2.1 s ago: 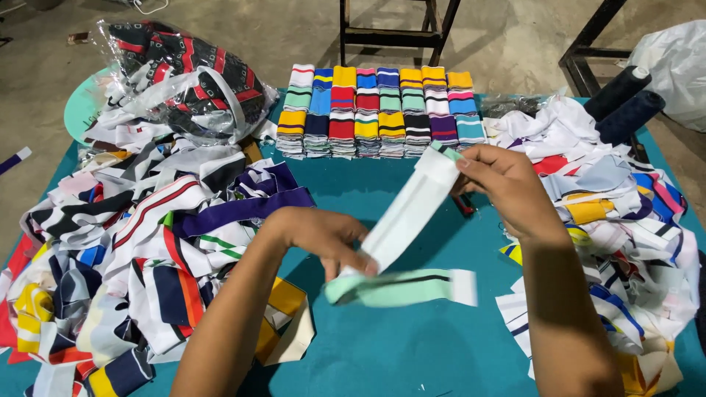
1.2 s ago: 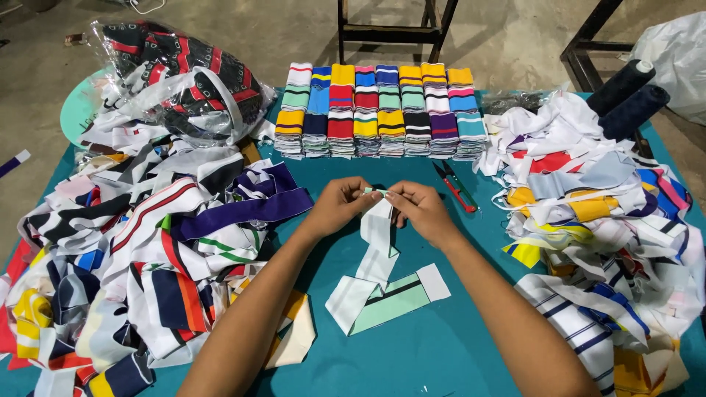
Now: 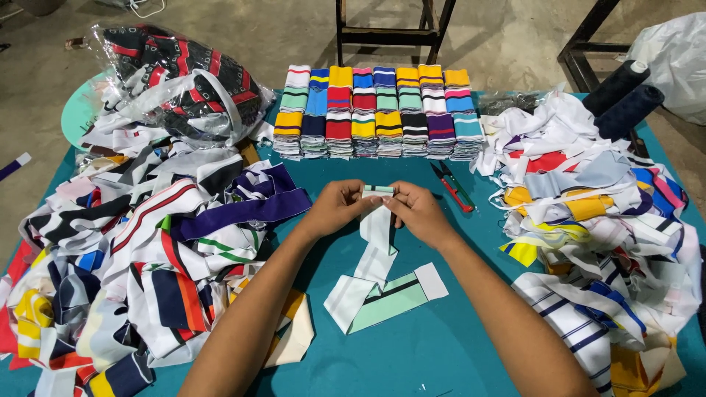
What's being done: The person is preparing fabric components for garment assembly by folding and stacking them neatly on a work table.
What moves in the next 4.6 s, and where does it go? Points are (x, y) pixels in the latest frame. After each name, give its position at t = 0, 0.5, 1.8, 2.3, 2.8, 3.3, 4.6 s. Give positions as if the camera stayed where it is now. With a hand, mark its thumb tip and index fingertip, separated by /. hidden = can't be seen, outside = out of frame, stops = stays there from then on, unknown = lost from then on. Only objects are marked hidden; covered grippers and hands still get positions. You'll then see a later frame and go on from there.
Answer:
left hand: (380, 196)/(367, 209) (372, 200)/(375, 198) (372, 198)/(375, 195) (364, 197)/(380, 194) (375, 198)/(378, 189) (378, 193)/(382, 191) (383, 199)/(378, 196)
right hand: (386, 196)/(382, 203) (385, 199)/(379, 195) (385, 197)/(379, 196) (395, 197)/(383, 194) (392, 191)/(385, 185) (389, 191)/(379, 195) (387, 198)/(378, 185)

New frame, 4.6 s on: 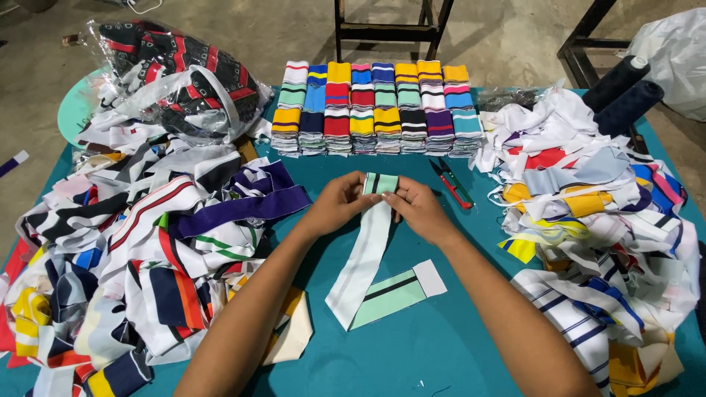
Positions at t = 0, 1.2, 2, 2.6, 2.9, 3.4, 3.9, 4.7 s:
mint green and white fabric strip with black stripe: (362, 265) (361, 260) (364, 258) (366, 255) (367, 257) (371, 254) stops
left hand: (381, 195)/(377, 193) (378, 190)/(377, 172) (385, 201)/(380, 192) (369, 190)/(376, 191) (370, 192)/(377, 193) (372, 194)/(372, 180) (377, 187)/(378, 189) (377, 186)/(374, 190)
right hand: (386, 194)/(377, 182) (386, 193)/(379, 188) (384, 194)/(375, 187) (385, 197)/(378, 187) (393, 197)/(379, 191) (385, 192)/(381, 184) (383, 196)/(375, 193) (381, 198)/(372, 195)

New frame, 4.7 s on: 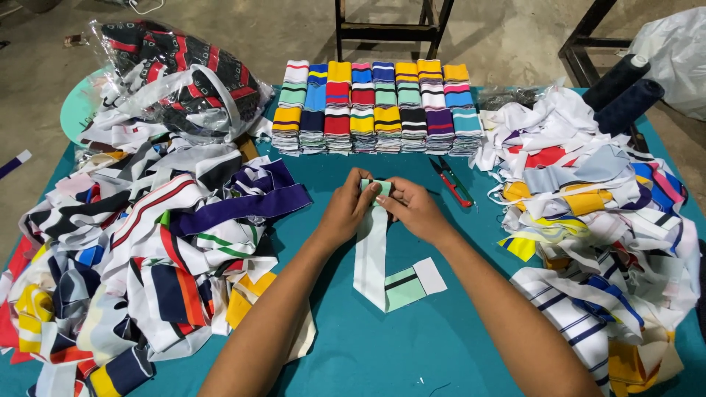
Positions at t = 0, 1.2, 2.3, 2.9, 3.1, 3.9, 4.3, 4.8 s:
mint green and white fabric strip with black stripe: (371, 249) (375, 245) (378, 242) (380, 236) (380, 234) (384, 231) (384, 231) (385, 224)
left hand: (377, 184)/(374, 187) (364, 187)/(376, 187) (381, 194)/(379, 190) (378, 192)/(379, 190) (370, 193)/(378, 189) (375, 188)/(376, 186) (374, 182)/(375, 187) (382, 199)/(377, 192)

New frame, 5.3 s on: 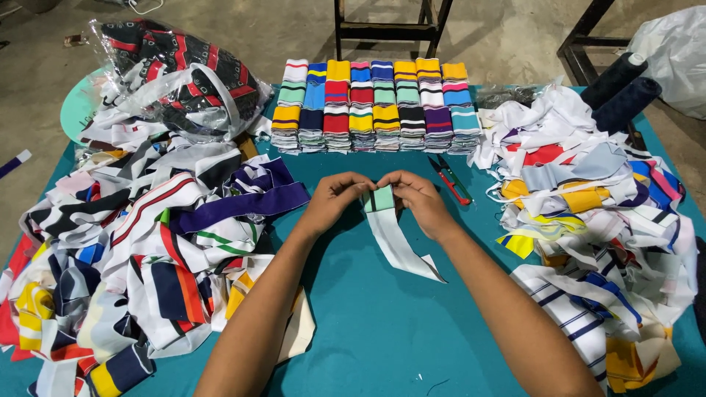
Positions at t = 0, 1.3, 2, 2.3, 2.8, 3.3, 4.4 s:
mint green and white fabric strip with black stripe: (386, 223) (386, 214) (387, 210) (391, 213) (389, 210) (387, 218) (380, 184)
left hand: (364, 184)/(376, 184) (376, 185)/(375, 181) (377, 191)/(378, 187) (365, 186)/(379, 184) (377, 184)/(375, 172) (378, 188)/(384, 185) (380, 189)/(379, 176)
right hand: (395, 190)/(377, 183) (380, 187)/(373, 187) (385, 188)/(378, 180) (398, 189)/(386, 183) (386, 186)/(377, 185) (386, 183)/(378, 167) (386, 177)/(380, 173)

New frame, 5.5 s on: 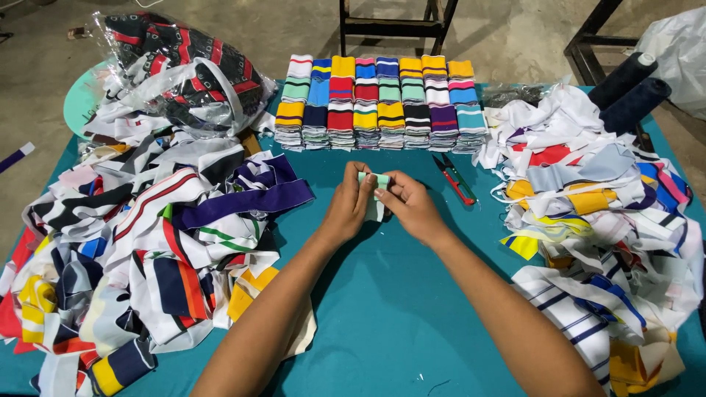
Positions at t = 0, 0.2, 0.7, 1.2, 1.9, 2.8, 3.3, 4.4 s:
mint green and white fabric strip with black stripe: (375, 193) (380, 185) (379, 192) (378, 189) (379, 184) (383, 190) (389, 180) (459, 77)
left hand: (371, 176)/(374, 178) (383, 188)/(379, 184) (364, 176)/(375, 174) (376, 185)/(375, 170) (380, 187)/(380, 183) (381, 187)/(379, 181) (378, 181)/(378, 181) (394, 208)/(391, 208)
right hand: (376, 190)/(371, 184) (384, 183)/(380, 177) (397, 184)/(383, 175) (387, 183)/(383, 180) (382, 188)/(378, 182) (387, 191)/(384, 186) (397, 178)/(393, 177) (473, 75)/(474, 74)

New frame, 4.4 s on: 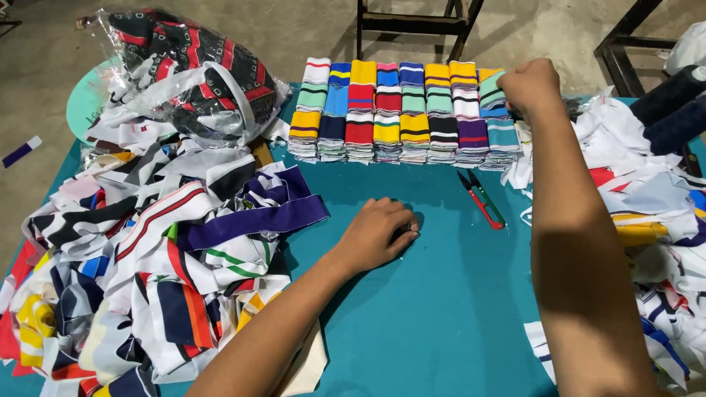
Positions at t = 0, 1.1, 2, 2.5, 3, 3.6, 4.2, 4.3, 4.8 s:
black and white fabric strip: (224, 173) (224, 173) (224, 173) (224, 173) (233, 168) (286, 229) (322, 205) (355, 205) (400, 197)
purple fabric strip: (256, 225) (256, 225) (256, 225) (256, 225) (256, 225) (272, 225) (282, 253) stops
left hand: (416, 233)/(413, 233) (416, 231)/(413, 230) (417, 230)/(412, 231) (398, 240)/(398, 231) (238, 210)/(231, 192) (312, 213)/(302, 195) (318, 192)/(316, 189) (346, 202)/(345, 202) (341, 228)/(340, 217)
right hand: (507, 86)/(509, 86) (497, 113)/(487, 95) (488, 105)/(482, 94) (490, 163)/(476, 165) (450, 189)/(458, 204) (450, 190)/(458, 204) (422, 198)/(426, 189) (389, 226)/(391, 196) (478, 177)/(470, 161)

